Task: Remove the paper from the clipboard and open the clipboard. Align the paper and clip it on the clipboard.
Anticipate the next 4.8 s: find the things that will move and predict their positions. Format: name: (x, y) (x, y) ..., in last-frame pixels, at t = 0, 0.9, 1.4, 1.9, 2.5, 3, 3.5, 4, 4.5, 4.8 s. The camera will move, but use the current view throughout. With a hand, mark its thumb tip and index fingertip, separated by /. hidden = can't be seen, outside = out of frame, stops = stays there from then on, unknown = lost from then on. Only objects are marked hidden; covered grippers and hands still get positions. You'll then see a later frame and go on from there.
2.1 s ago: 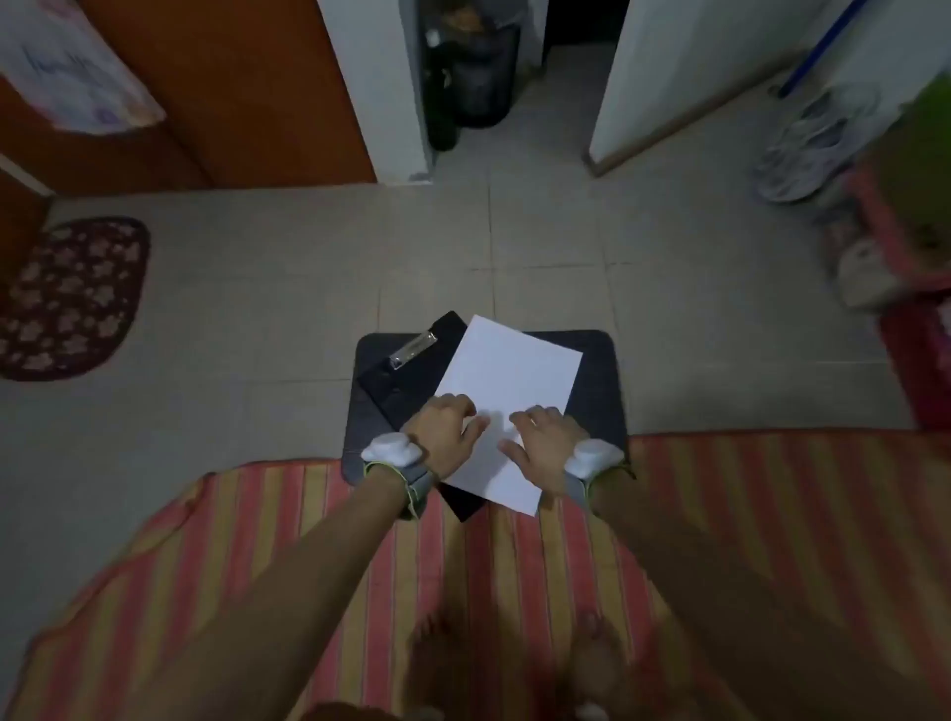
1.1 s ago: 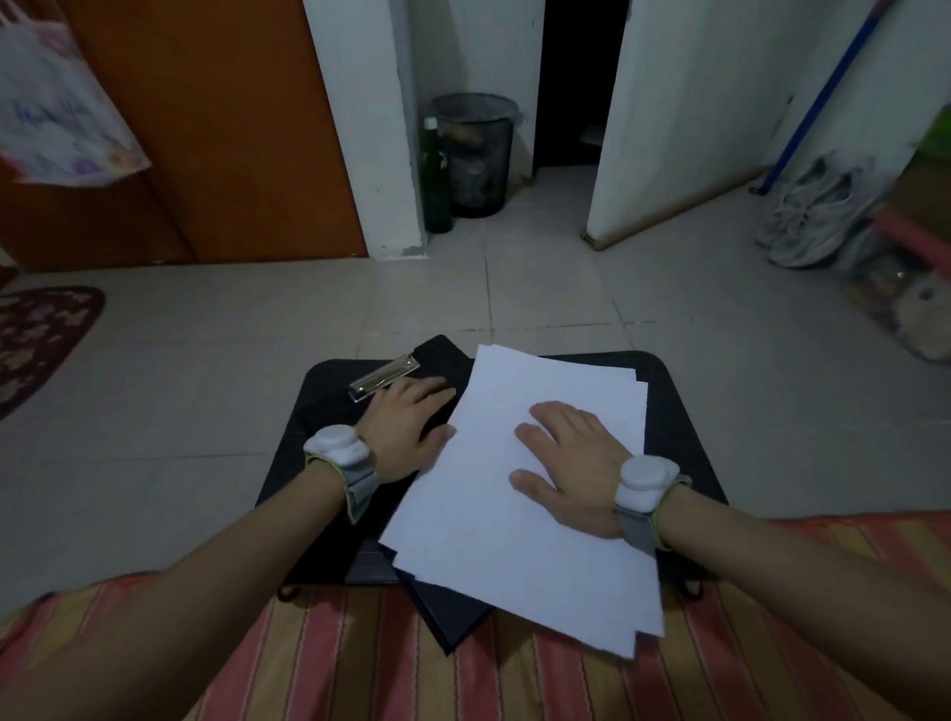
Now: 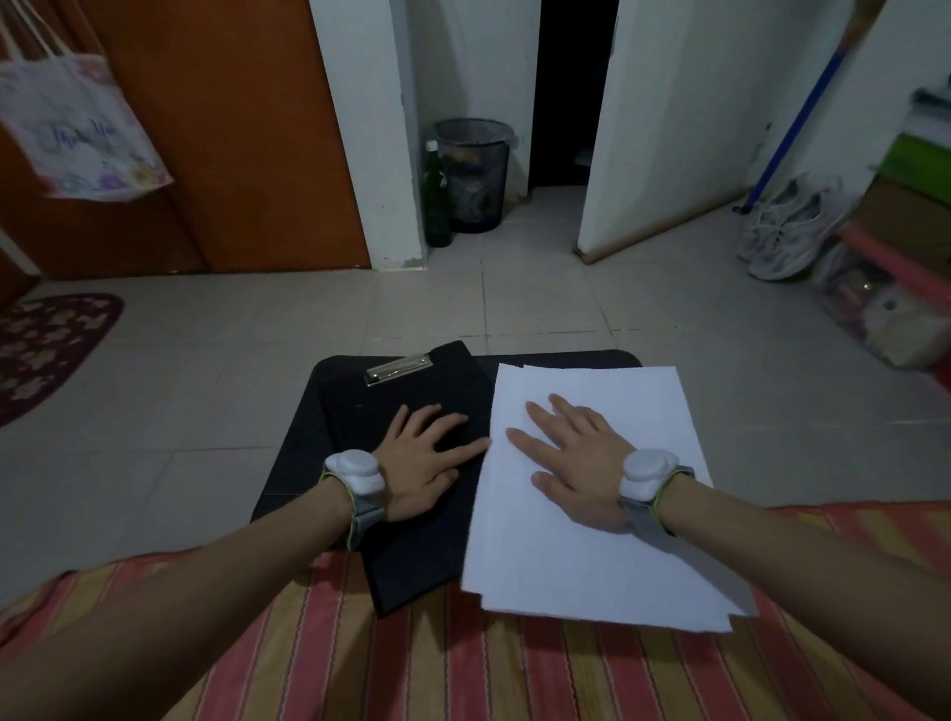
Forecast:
stack of white paper: (594, 483) (619, 485) stops
black folding clipboard: (423, 461) (364, 450) (366, 464) (365, 466) (371, 461) (365, 453) (337, 475) (337, 475) (358, 473) (369, 473)
left hand: (454, 470)/(486, 434) (436, 502)/(425, 433) (447, 583)/(446, 472) (442, 555)/(441, 486) (406, 469)/(369, 420) (435, 396)/(392, 360) (281, 349)/(276, 320) (153, 450)/(48, 444) (284, 462)/(249, 426) (387, 470)/(374, 424)
right hand: (532, 469)/(510, 423) (497, 475)/(487, 428) (474, 480)/(472, 438) (470, 511)/(455, 463) (461, 469)/(459, 429) (451, 396)/(444, 356) (341, 424)/(348, 393) (365, 517)/(368, 460) (400, 514)/(393, 455) (419, 491)/(415, 437)

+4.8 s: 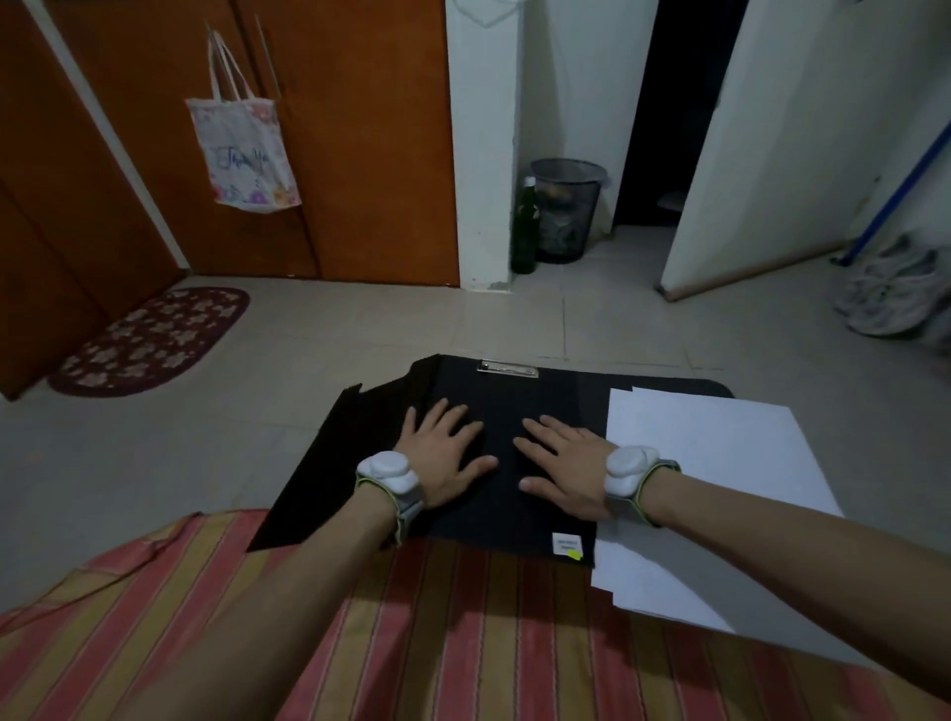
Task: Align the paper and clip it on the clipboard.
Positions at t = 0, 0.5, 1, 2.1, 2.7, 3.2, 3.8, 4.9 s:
stack of white paper: (716, 502) (716, 502) (730, 505) (673, 434) (691, 334) (682, 337) (630, 378) (468, 455)
black folding clipboard: (483, 453) (451, 448) (478, 446) (462, 440) (462, 440) (462, 440) (462, 440) (464, 451)
left hand: (492, 457)/(478, 417) (518, 453)/(505, 420) (589, 443)/(560, 430) (595, 392)/(586, 406) (596, 314)/(585, 308) (595, 324)/(586, 334) (554, 342)/(542, 352) (445, 375)/(444, 358)
right hand: (520, 479)/(515, 433) (591, 468)/(588, 429) (696, 451)/(716, 429) (754, 392)/(761, 388) (752, 330)/(762, 335) (741, 342)/(747, 358) (704, 346)/(706, 357) (538, 430)/(539, 454)

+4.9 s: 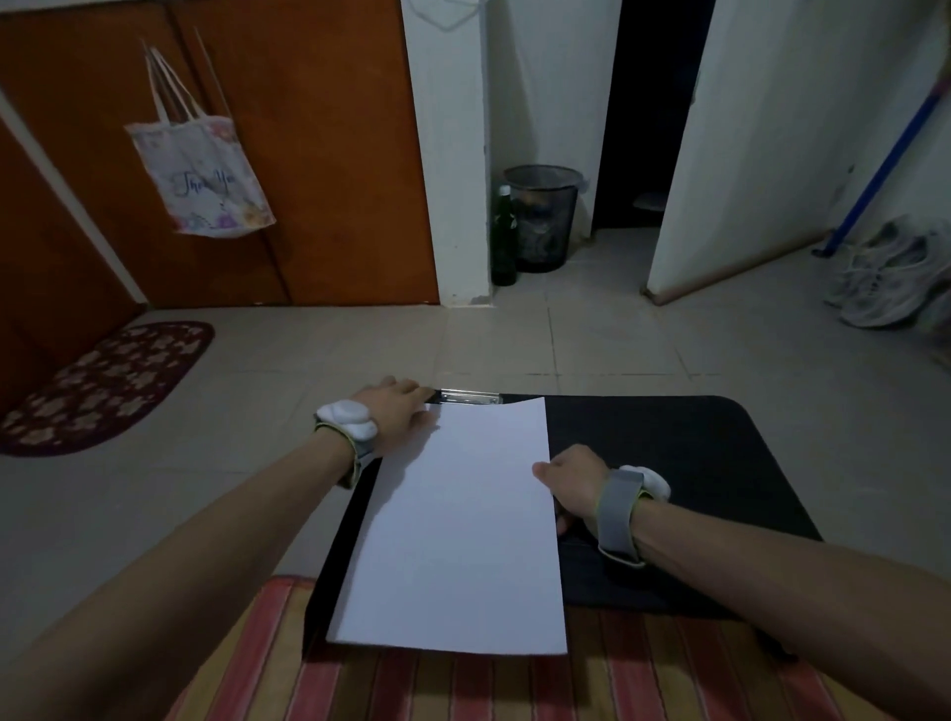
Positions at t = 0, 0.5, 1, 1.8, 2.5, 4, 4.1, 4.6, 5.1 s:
stack of white paper: (464, 513) (455, 514) (456, 516) (452, 521) (446, 522) (457, 504) stops
left hand: (431, 414)/(429, 392) (455, 406)/(449, 389) (456, 405)/(448, 390) (455, 399)/(453, 394) (472, 402)/(466, 395) stops
right hand: (540, 471)/(544, 500) (530, 472)/(528, 495) (539, 432)/(533, 451) (537, 435)/(545, 446) (527, 434)/(536, 441) (535, 419)/(540, 430) (535, 418)/(539, 430) (536, 420)/(539, 431) (538, 422)/(536, 437)

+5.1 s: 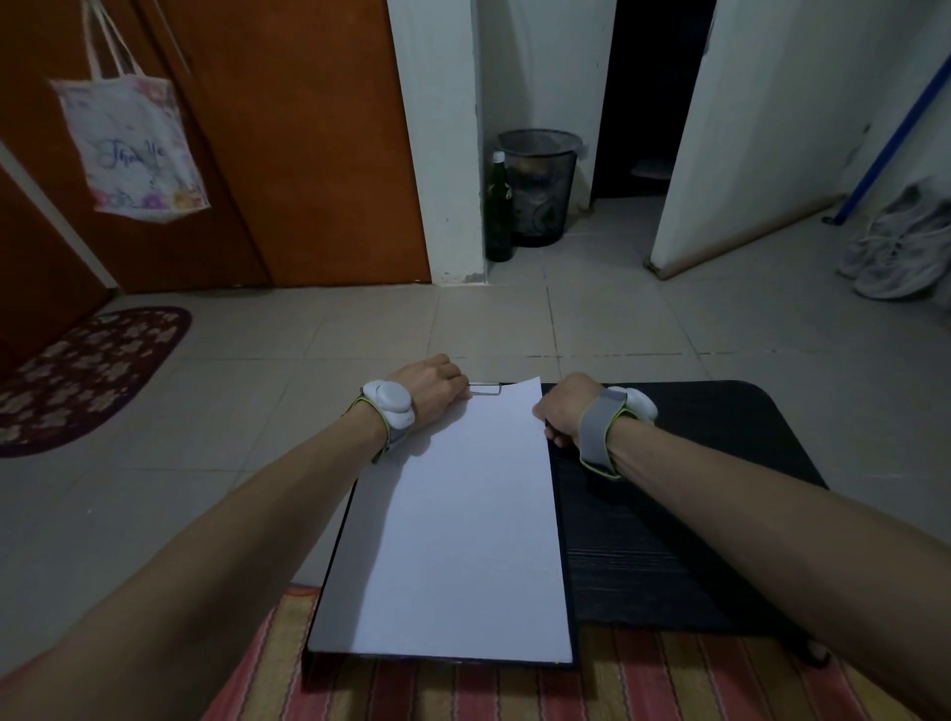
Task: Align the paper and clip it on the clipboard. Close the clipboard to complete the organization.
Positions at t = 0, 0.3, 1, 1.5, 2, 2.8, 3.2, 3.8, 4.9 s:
stack of white paper: (456, 505) (459, 506) (459, 507) (453, 515) (445, 530) (459, 521) (543, 553) (543, 553) (604, 405)
black folding clipboard: (456, 510) (457, 509) (458, 510) (453, 518) (448, 522) (371, 526) (451, 561) (548, 492) (600, 502)
left hand: (466, 388)/(455, 388) (464, 389)/(455, 388) (468, 390)/(459, 383) (345, 448)/(337, 437) (293, 599)/(304, 590) (67, 556)/(64, 540) (228, 496)/(335, 487) (498, 454)/(497, 456) (573, 508)/(532, 459)
right hand: (542, 414)/(540, 431) (546, 415)/(548, 432) (530, 403)/(554, 414) (448, 516)/(451, 442) (394, 634)/(393, 528) (386, 588)/(404, 494) (414, 380)/(444, 325) (582, 408)/(565, 322) (666, 529)/(660, 473)

